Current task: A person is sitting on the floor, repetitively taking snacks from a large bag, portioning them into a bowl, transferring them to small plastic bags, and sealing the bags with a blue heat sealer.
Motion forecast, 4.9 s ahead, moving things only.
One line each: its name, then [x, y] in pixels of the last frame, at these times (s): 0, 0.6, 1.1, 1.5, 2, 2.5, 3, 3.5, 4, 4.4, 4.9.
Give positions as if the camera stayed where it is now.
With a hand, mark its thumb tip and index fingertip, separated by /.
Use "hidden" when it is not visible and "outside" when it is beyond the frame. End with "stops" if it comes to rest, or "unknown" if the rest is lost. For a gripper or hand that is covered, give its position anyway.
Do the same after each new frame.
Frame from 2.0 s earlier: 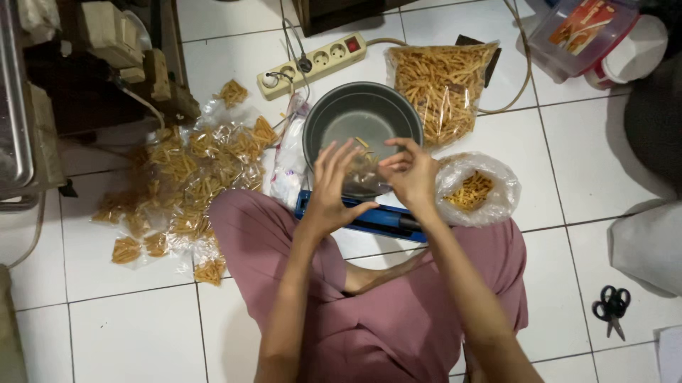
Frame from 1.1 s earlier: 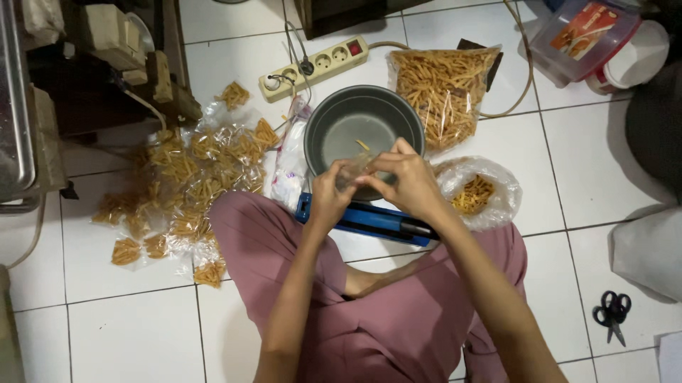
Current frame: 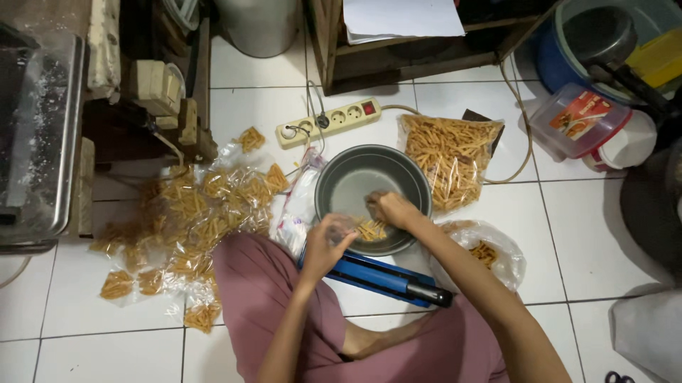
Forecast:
small clear plastic bag: [340, 233] [358, 224] [362, 225] [357, 219] [341, 224] [341, 225] [357, 225] [361, 225] [346, 225] [349, 225] [361, 227]
left hand: [359, 235]/[349, 220] [375, 231]/[365, 215] [379, 233]/[371, 215] [374, 231]/[365, 213] [360, 227]/[348, 212] [356, 231]/[346, 211] [368, 232]/[365, 210] [370, 234]/[366, 208] [363, 232]/[349, 208] [366, 230]/[354, 202] [375, 241]/[370, 209]
right hand: [375, 211]/[369, 202] [389, 214]/[383, 199] [375, 215]/[379, 201] [372, 212]/[367, 205] [386, 219]/[379, 211] [383, 228]/[385, 225] [388, 211]/[386, 204] [373, 223]/[374, 227] [376, 234]/[379, 224] [392, 197]/[391, 182] [376, 218]/[374, 215]

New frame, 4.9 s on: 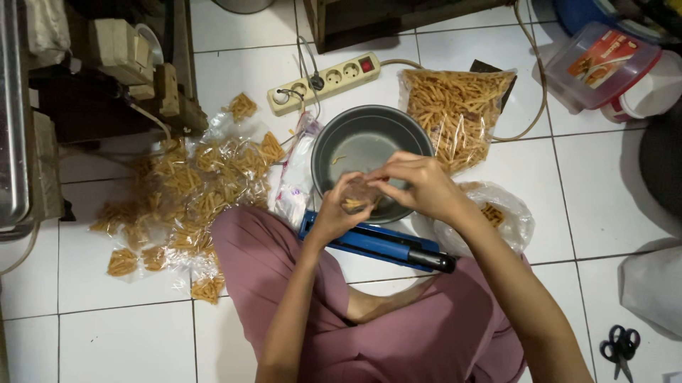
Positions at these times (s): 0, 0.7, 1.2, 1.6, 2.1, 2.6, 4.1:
small clear plastic bag: [358, 195] [357, 195] [358, 195] [359, 196] [356, 198] [341, 190] [360, 197]
bunch of yellow snack sticks: hidden hidden hidden hidden hidden [365, 199] [384, 173]
left hand: [374, 209]/[367, 175] [375, 205]/[367, 194] [357, 201]/[352, 203] [383, 210]/[377, 188] [376, 205]/[376, 186] [362, 194]/[358, 183] [380, 210]/[376, 194]
right hand: [373, 185]/[370, 182] [368, 208]/[386, 197] [366, 189]/[380, 188] [366, 188]/[371, 186] [358, 200]/[370, 190] [373, 144]/[377, 142] [387, 192]/[394, 182]

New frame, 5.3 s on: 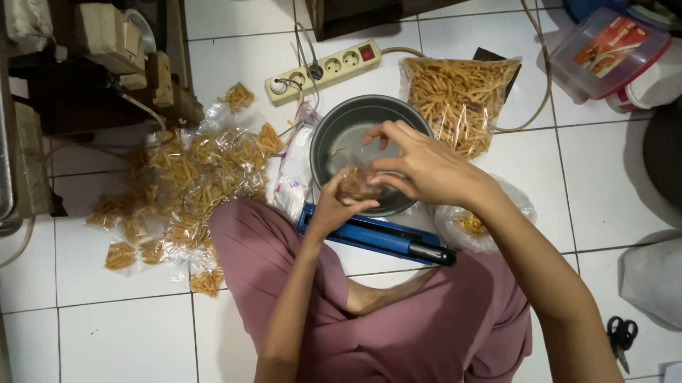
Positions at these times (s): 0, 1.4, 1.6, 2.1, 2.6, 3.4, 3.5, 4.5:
few yellow snack sticks: hidden [401, 137] [382, 136] [380, 136] [394, 148] [384, 163] [386, 165] [372, 169]
left hand: [378, 208]/[363, 171] [367, 194]/[358, 176] [372, 194]/[363, 175] stops
right hand: [378, 184]/[373, 177] [397, 147]/[394, 136] [382, 149]/[379, 138] [375, 149]/[374, 138] [394, 165]/[392, 156] [393, 171]/[394, 171] [393, 172]/[395, 172] [380, 166]/[376, 167]

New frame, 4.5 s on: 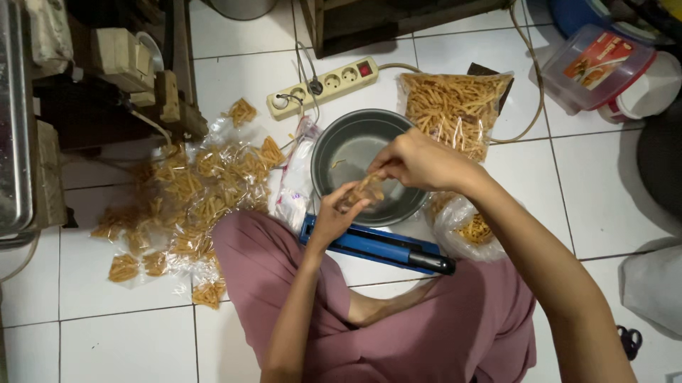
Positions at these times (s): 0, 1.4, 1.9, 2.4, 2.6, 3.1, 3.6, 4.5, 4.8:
small clear plastic bag: [364, 191] [365, 198] [365, 202] [363, 200] [351, 199] [354, 200] [352, 201] [355, 205] [356, 205]
left hand: [372, 202]/[364, 183] [364, 196]/[368, 186] [361, 200]/[368, 190] [375, 214]/[368, 187] [367, 203]/[361, 189] [370, 202]/[367, 196] [377, 209]/[369, 202] [367, 209]/[368, 189] [365, 211]/[362, 206]
right hand: [378, 177]/[375, 178] [390, 187]/[388, 179] [384, 186]/[383, 180] [372, 187]/[367, 195] [369, 213]/[368, 193] [363, 193]/[360, 189] [354, 187]/[365, 182] [362, 202]/[361, 195] [355, 211]/[366, 205]

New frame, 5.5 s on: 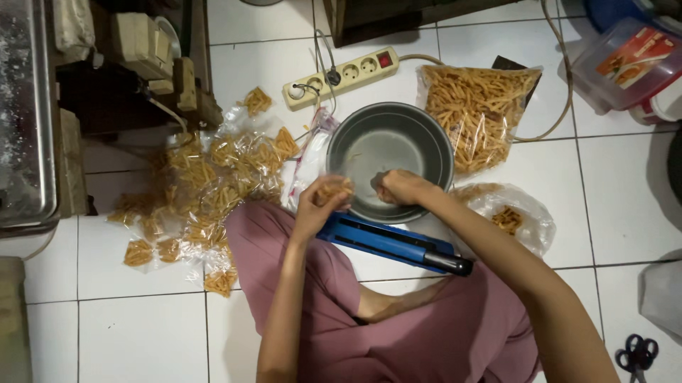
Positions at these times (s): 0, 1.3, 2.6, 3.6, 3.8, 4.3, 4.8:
small clear plastic bag: [334, 191] [367, 198] [388, 221] [402, 245] [399, 238] [395, 229] [386, 218]
left hand: [348, 194]/[343, 176] [385, 215]/[376, 188] [399, 237]/[388, 226] [418, 262]/[410, 240] [415, 250]/[409, 231] [408, 238]/[407, 220] [399, 225]/[398, 210]
right hand: [376, 197]/[382, 195] [386, 183]/[387, 190] [400, 223]/[412, 224] [434, 247]/[428, 248] [428, 245]/[427, 245] [424, 231]/[424, 231] [415, 219]/[412, 222]

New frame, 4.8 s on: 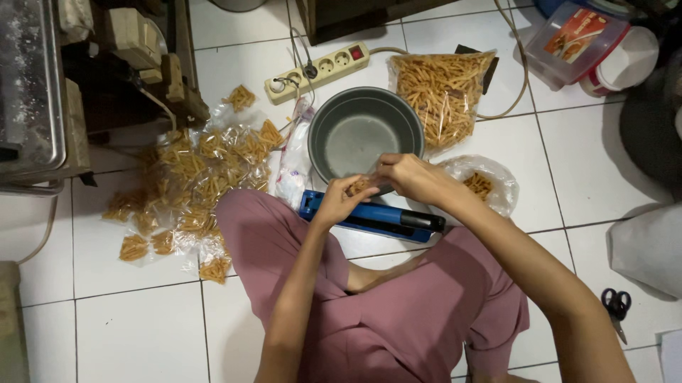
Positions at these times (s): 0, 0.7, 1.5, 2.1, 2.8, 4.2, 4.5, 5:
small clear plastic bag: [363, 185] [361, 173] [364, 166] [366, 175] [364, 263] [378, 256] [381, 247] [383, 239]
left hand: [377, 193]/[375, 180] [366, 172]/[363, 158] [362, 163]/[359, 154] [363, 167]/[363, 160] [366, 263]/[369, 254] [386, 254]/[383, 251] [385, 242]/[381, 239] [386, 236]/[384, 234]
right hand: [388, 180]/[386, 183] [383, 170]/[386, 167] [371, 157]/[372, 156] [369, 168]/[374, 167] [357, 263]/[370, 255] [437, 183]/[446, 203] [407, 198]/[406, 211] [412, 211]/[397, 205]

